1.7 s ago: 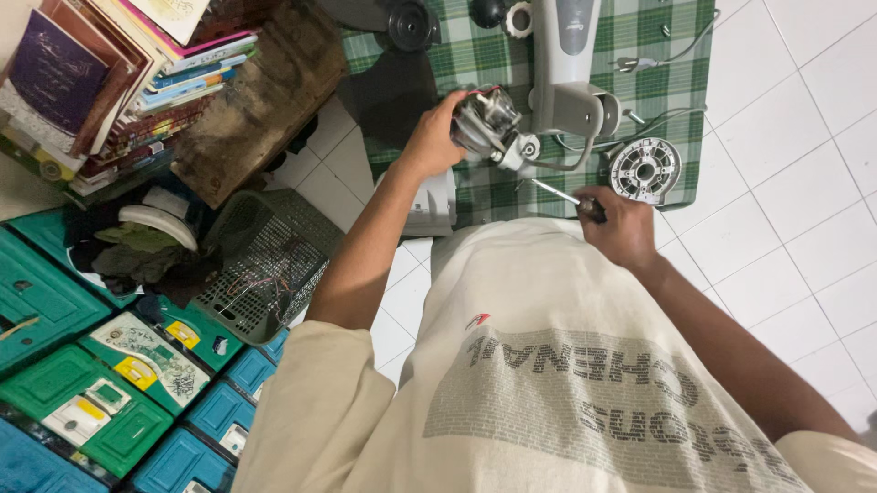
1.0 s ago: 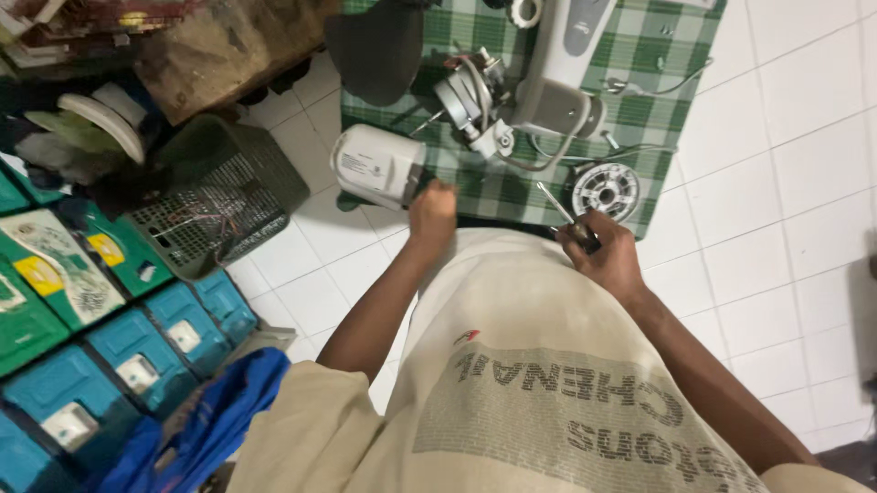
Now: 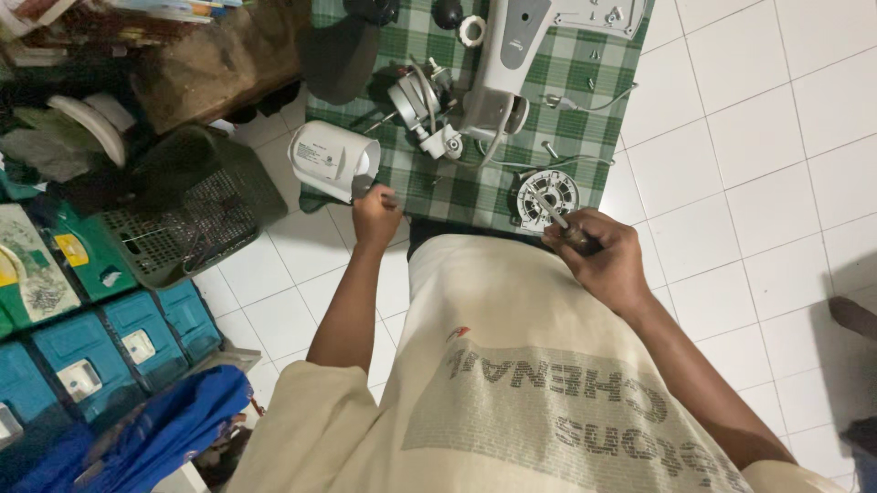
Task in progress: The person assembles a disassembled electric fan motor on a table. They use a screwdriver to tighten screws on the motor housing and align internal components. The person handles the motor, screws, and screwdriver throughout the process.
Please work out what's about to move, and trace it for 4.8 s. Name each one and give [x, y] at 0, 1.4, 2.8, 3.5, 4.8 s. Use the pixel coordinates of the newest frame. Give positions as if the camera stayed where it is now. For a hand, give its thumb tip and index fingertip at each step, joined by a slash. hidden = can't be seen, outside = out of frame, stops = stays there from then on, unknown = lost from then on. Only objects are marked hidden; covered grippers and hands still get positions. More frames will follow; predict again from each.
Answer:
dark-handled screwdriver: [566, 226] [538, 226] [523, 208] [532, 223] [527, 224]
small metal screw: hidden [494, 202] [465, 209] [461, 210] [467, 217]
left hand: [399, 201]/[392, 190] [480, 216]/[473, 193] [446, 211]/[449, 184] [448, 210]/[446, 186] [454, 218]/[459, 184]
right hand: [550, 236]/[576, 248] [525, 234]/[521, 204] [483, 219]/[491, 210] [478, 214]/[488, 209] [483, 207]/[482, 233]

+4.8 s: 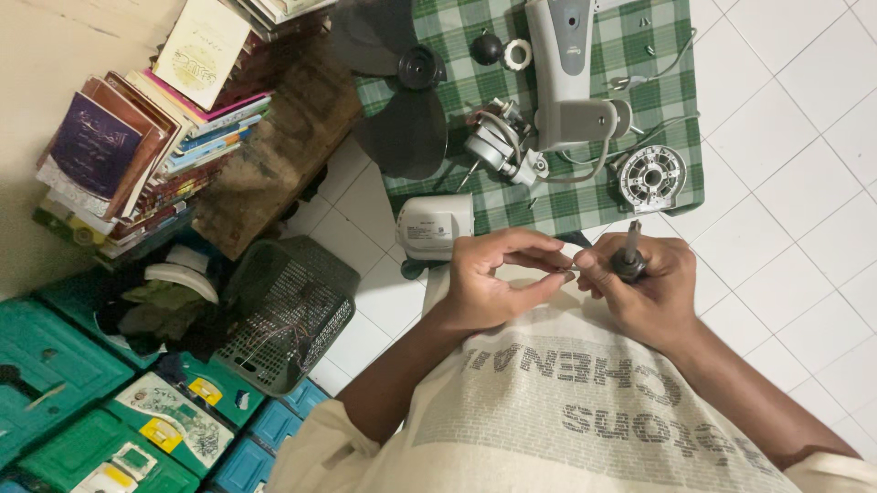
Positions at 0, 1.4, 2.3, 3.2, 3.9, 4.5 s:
dark-handled screwdriver: [629, 255] [629, 256] [628, 237] [636, 217] [585, 205] [607, 208]
metal fan motor: [497, 138] [497, 138] [497, 138] [497, 138] [475, 141] [466, 144]
small metal screw: [571, 270] [573, 259] [579, 244] [596, 238] hidden hidden
left hand: [561, 276]/[557, 247] [554, 270]/[548, 238] [570, 253]/[567, 221] [591, 248]/[594, 221] [483, 154]/[478, 163] [470, 150]/[463, 152]
right hand: [581, 254]/[588, 275] [580, 266]/[590, 259] [587, 245]/[593, 243] [602, 243]/[600, 235] [575, 213]/[587, 210] [600, 224]/[612, 225]

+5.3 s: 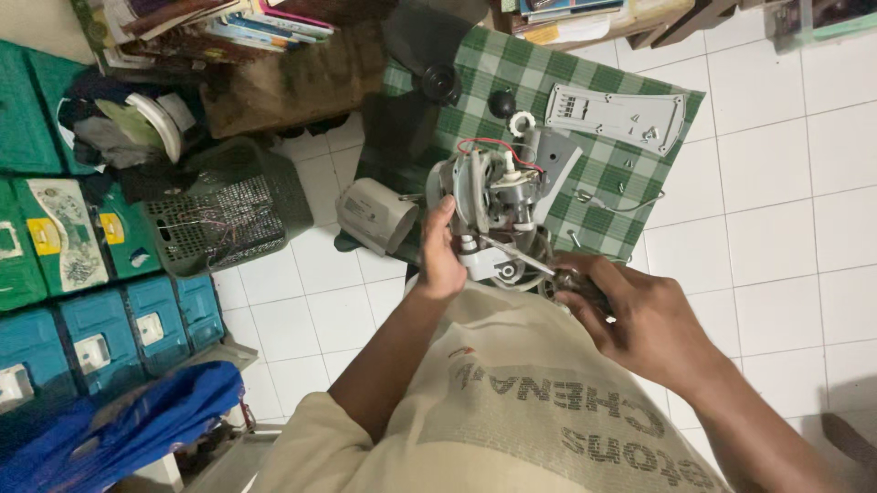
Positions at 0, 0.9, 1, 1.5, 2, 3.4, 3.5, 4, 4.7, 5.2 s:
dark-handled screwdriver: [551, 273] [552, 279] [553, 280] [557, 282] [563, 288] [520, 252] [519, 259] [556, 279] [579, 285] [581, 283]
metal fan motor: [480, 192] [477, 198] [477, 197] [482, 198] [491, 206] [501, 202] [500, 201] [491, 207] [496, 213] [499, 212]
left hand: [444, 204]/[458, 183] [479, 217]/[470, 197] [480, 217]/[474, 199] [480, 222]/[471, 191] [494, 235]/[479, 182] [503, 233]/[481, 183] [491, 234]/[475, 185] [457, 219]/[482, 203] [475, 246]/[482, 213] [485, 250]/[494, 212]
right hand: [558, 302]/[559, 255] [565, 306]/[560, 267] [560, 307]/[557, 269] [569, 306]/[564, 273] [576, 303]/[569, 288] [519, 270]/[523, 255] [522, 280]/[525, 254] [576, 307]/[583, 281] [605, 314]/[602, 281] [610, 307]/[605, 277]

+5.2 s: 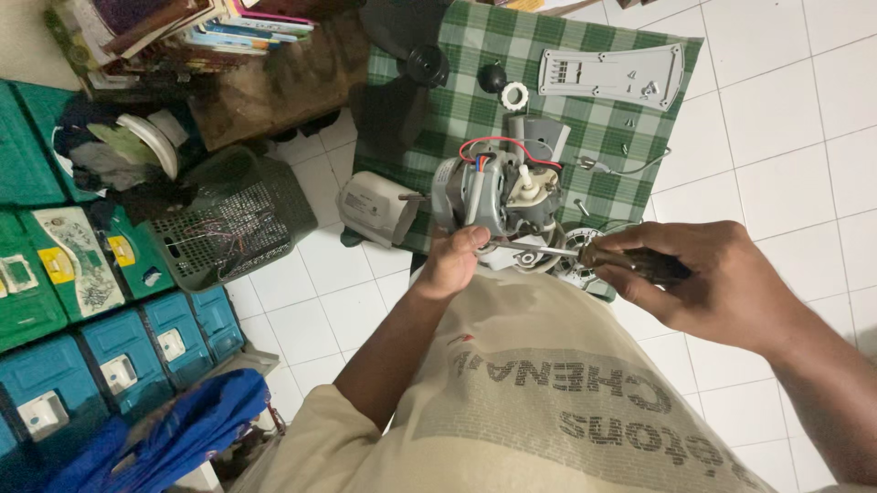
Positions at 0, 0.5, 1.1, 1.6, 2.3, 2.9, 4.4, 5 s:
dark-handled screwdriver: [581, 255] [591, 263] [590, 259] [588, 252] [597, 229] [603, 229] [607, 233] [618, 224]
metal fan motor: [491, 194] [504, 201] [510, 195] [505, 196] [509, 184] [514, 183] [516, 182] [525, 171]
left hand: [481, 234]/[486, 195] [497, 248]/[480, 170] [508, 220]/[495, 181] [501, 216]/[486, 174] [471, 219]/[478, 163] [483, 231]/[483, 161] [488, 225]/[491, 153] [499, 204]/[494, 150]
right hand: [613, 276]/[605, 246] [611, 277]/[608, 269] [617, 288]/[612, 259] [616, 264]/[618, 260] [619, 248]/[624, 230] [622, 244]/[625, 233] [608, 256]/[618, 241] [617, 248]/[631, 236]

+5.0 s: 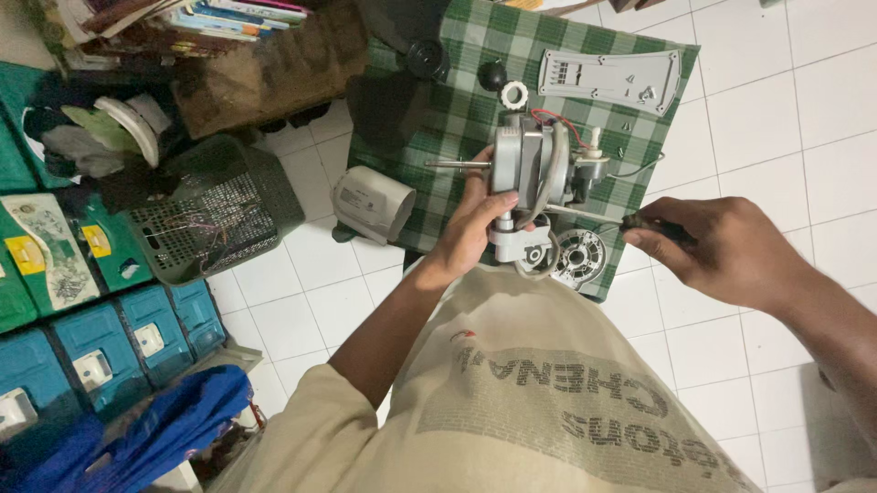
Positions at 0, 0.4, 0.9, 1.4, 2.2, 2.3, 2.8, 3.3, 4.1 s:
dark-handled screwdriver: [623, 220] [633, 222] [630, 220] [630, 217] [629, 220] [627, 219] [625, 219] [641, 218] [679, 191]
metal fan motor: [532, 166] [541, 161] [539, 158] [540, 155] [541, 161] [539, 161] [539, 161] [533, 159] [524, 148]
left hand: [505, 198]/[500, 144] [515, 200]/[514, 138] [509, 196]/[513, 144] [510, 187]/[511, 144] [509, 187]/[518, 159] [508, 183]/[521, 167] [493, 180]/[523, 179] [500, 180]/[516, 169] [480, 173]/[508, 165]
right hand: [623, 243]/[635, 233] [636, 243]/[644, 231] [634, 242]/[641, 228] [635, 239]/[642, 229] [629, 243]/[642, 230] [628, 242]/[640, 230] [626, 243]/[639, 229] [646, 245]/[652, 232] [650, 204]/[658, 220]

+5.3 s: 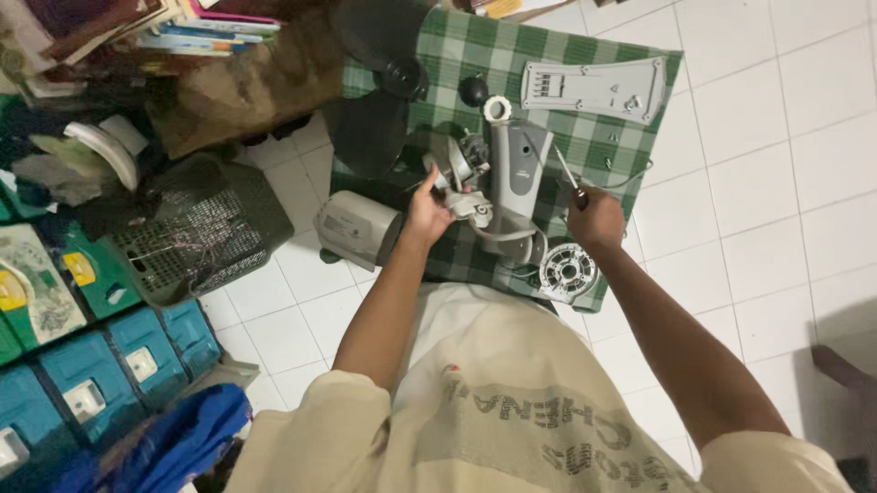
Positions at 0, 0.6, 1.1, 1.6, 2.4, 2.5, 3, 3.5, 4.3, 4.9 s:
dark-handled screwdriver: [574, 186] [562, 165] [613, 211] [602, 327] [636, 363] [654, 372] [665, 457] outside outside outside
metal fan motor: [456, 163] [464, 163] [468, 161] [482, 168] stops
grey plastic fan stand column: [518, 181] [524, 174] [536, 176] stops
small metal screw: hidden hidden hidden [554, 313] [583, 350] [600, 358] [599, 424] outside outside outside
left hand: [433, 164]/[457, 166] [451, 195]/[453, 183] [445, 199]/[446, 196] [458, 189]/[459, 195] [464, 193]/[458, 197] [467, 193]/[461, 197] [565, 416]/[569, 402] outside outside outside
right hand: [573, 193]/[576, 187] [569, 184]/[569, 176] [587, 216]/[592, 213] [566, 318]/[568, 319] [595, 355]/[595, 356] [610, 366]/[609, 367] [628, 444]/[636, 435] outside outside outside

